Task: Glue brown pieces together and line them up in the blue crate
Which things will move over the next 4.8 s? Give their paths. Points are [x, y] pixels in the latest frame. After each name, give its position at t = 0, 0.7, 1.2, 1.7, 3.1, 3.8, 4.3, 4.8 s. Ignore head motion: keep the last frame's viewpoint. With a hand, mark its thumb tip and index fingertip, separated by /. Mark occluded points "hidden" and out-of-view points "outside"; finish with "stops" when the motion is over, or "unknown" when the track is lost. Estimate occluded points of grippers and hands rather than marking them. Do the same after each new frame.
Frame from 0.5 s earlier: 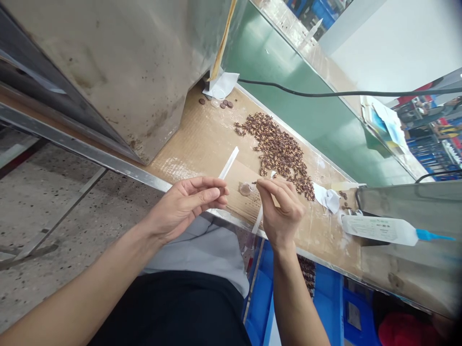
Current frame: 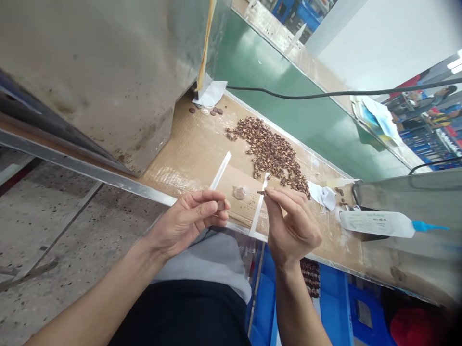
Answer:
small brown and gold piece: [261, 193] [254, 209] [251, 210] [246, 210] [246, 214] [282, 201] [278, 199] [295, 216]
brown oval shell piece: [221, 205] [238, 211] [238, 213] [237, 213] [243, 213] hidden hidden hidden
left hand: [222, 204]/[225, 197] [235, 213]/[234, 205] [238, 212]/[235, 209] [239, 214]/[235, 209] [244, 214]/[237, 210] [225, 216]/[229, 220] [220, 210]/[224, 212] [263, 235]/[269, 233]
right hand: [268, 197]/[267, 193] [259, 212]/[261, 206] [254, 213]/[258, 206] [251, 213]/[254, 207] [254, 221]/[255, 217] [288, 203]/[283, 200] [285, 204]/[281, 199] [298, 227]/[306, 220]

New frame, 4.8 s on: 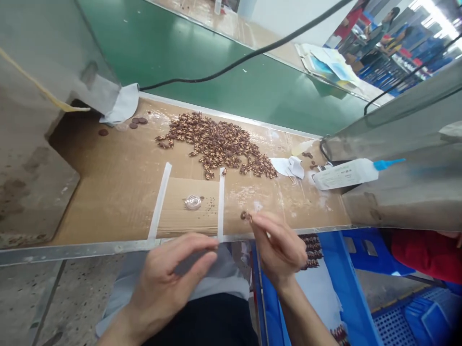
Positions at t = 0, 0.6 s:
small brown and gold piece: [245, 215] [280, 260]
left hand: [211, 254]/[217, 249] [269, 263]/[283, 271]
right hand: [254, 224]/[252, 219] [298, 272]/[308, 269]

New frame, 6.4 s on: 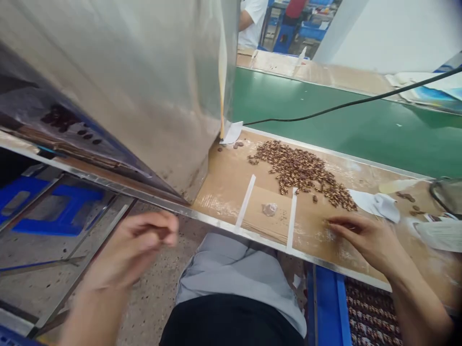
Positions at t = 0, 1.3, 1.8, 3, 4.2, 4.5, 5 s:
small brown and gold piece: [327, 222] [273, 206] [271, 207] [291, 205] [273, 220] stops
brown oval shell piece: hidden [246, 219] [245, 219] [262, 217] [266, 223] stops
left hand: [166, 235]/[167, 225] [245, 219]/[249, 215] [247, 221]/[250, 215] [261, 218]/[263, 212] [266, 223]/[266, 220] stops
right hand: [329, 225]/[327, 221] [281, 207]/[275, 205] [281, 208]/[273, 206] [299, 209]/[297, 204] [278, 222]/[281, 216] [279, 224]/[280, 217] [278, 226]/[277, 221]

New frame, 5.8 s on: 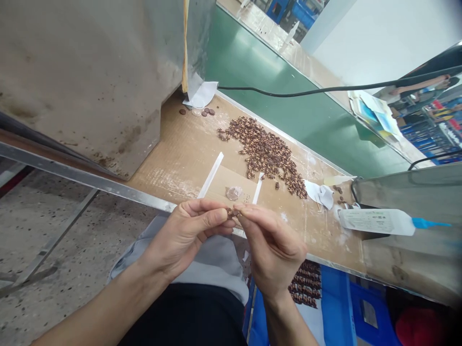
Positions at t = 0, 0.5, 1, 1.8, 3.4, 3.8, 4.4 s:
small brown and gold piece: [235, 212] [235, 213] [278, 205] [283, 216] hidden hidden hidden
left hand: [232, 212]/[229, 211] [234, 213]/[228, 212] [231, 210]/[229, 208] [255, 236]/[252, 233] unknown
right hand: [242, 218]/[242, 213] [244, 221]/[243, 215] [284, 212]/[280, 206] [289, 223]/[288, 217] [322, 302]/[328, 301] [317, 300]/[323, 299] [352, 300]/[345, 298]

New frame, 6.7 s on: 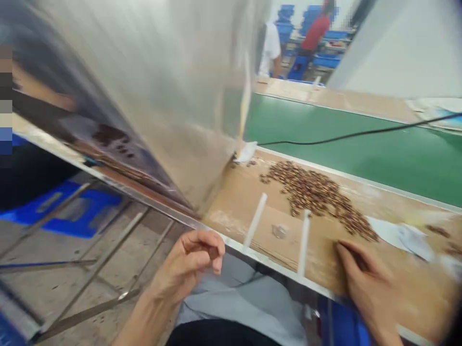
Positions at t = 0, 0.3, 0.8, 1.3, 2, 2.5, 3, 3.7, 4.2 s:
small brown and gold piece: hidden [339, 244] [303, 230] [286, 229] [285, 228] [288, 228] [299, 238] [288, 239] [284, 239]
brown oval shell piece: hidden [257, 250] [266, 232] [261, 231] [261, 232] [263, 233] [274, 240] stops
left hand: [205, 257]/[211, 245] [256, 247]/[258, 235] [266, 234]/[268, 227] [261, 233]/[265, 225] [260, 234]/[265, 226] [262, 231]/[266, 227] [273, 240]/[274, 237] [276, 241]/[276, 239] [277, 239]/[277, 238]
right hand: [344, 248]/[342, 247] [344, 248]/[342, 244] [312, 234]/[309, 231] [295, 231]/[287, 229] [295, 231]/[286, 230] [298, 232]/[289, 229] [305, 241]/[304, 238] [292, 242]/[292, 238] [289, 242]/[289, 237]

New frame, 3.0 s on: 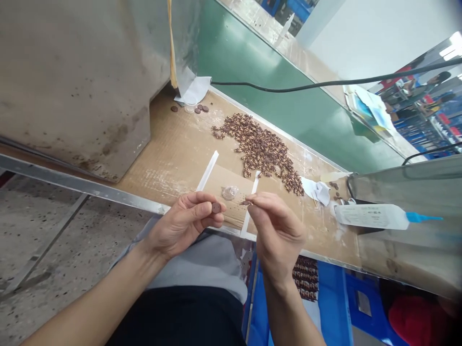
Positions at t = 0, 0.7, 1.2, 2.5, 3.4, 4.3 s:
small brown and gold piece: [245, 203] [233, 206] [229, 205] [230, 207] [270, 193] [271, 191]
brown oval shell piece: [216, 208] [219, 210] [219, 209] [227, 207] hidden hidden
left hand: [215, 208]/[217, 203] [219, 209]/[219, 206] [219, 207]/[221, 205] [229, 206]/[228, 204] [227, 197]/[231, 200] [230, 201]/[231, 200]
right hand: [252, 205]/[252, 203] [237, 208]/[238, 204] [234, 208]/[234, 203] [237, 213]/[235, 209] [276, 199]/[274, 195] [277, 196]/[271, 192]

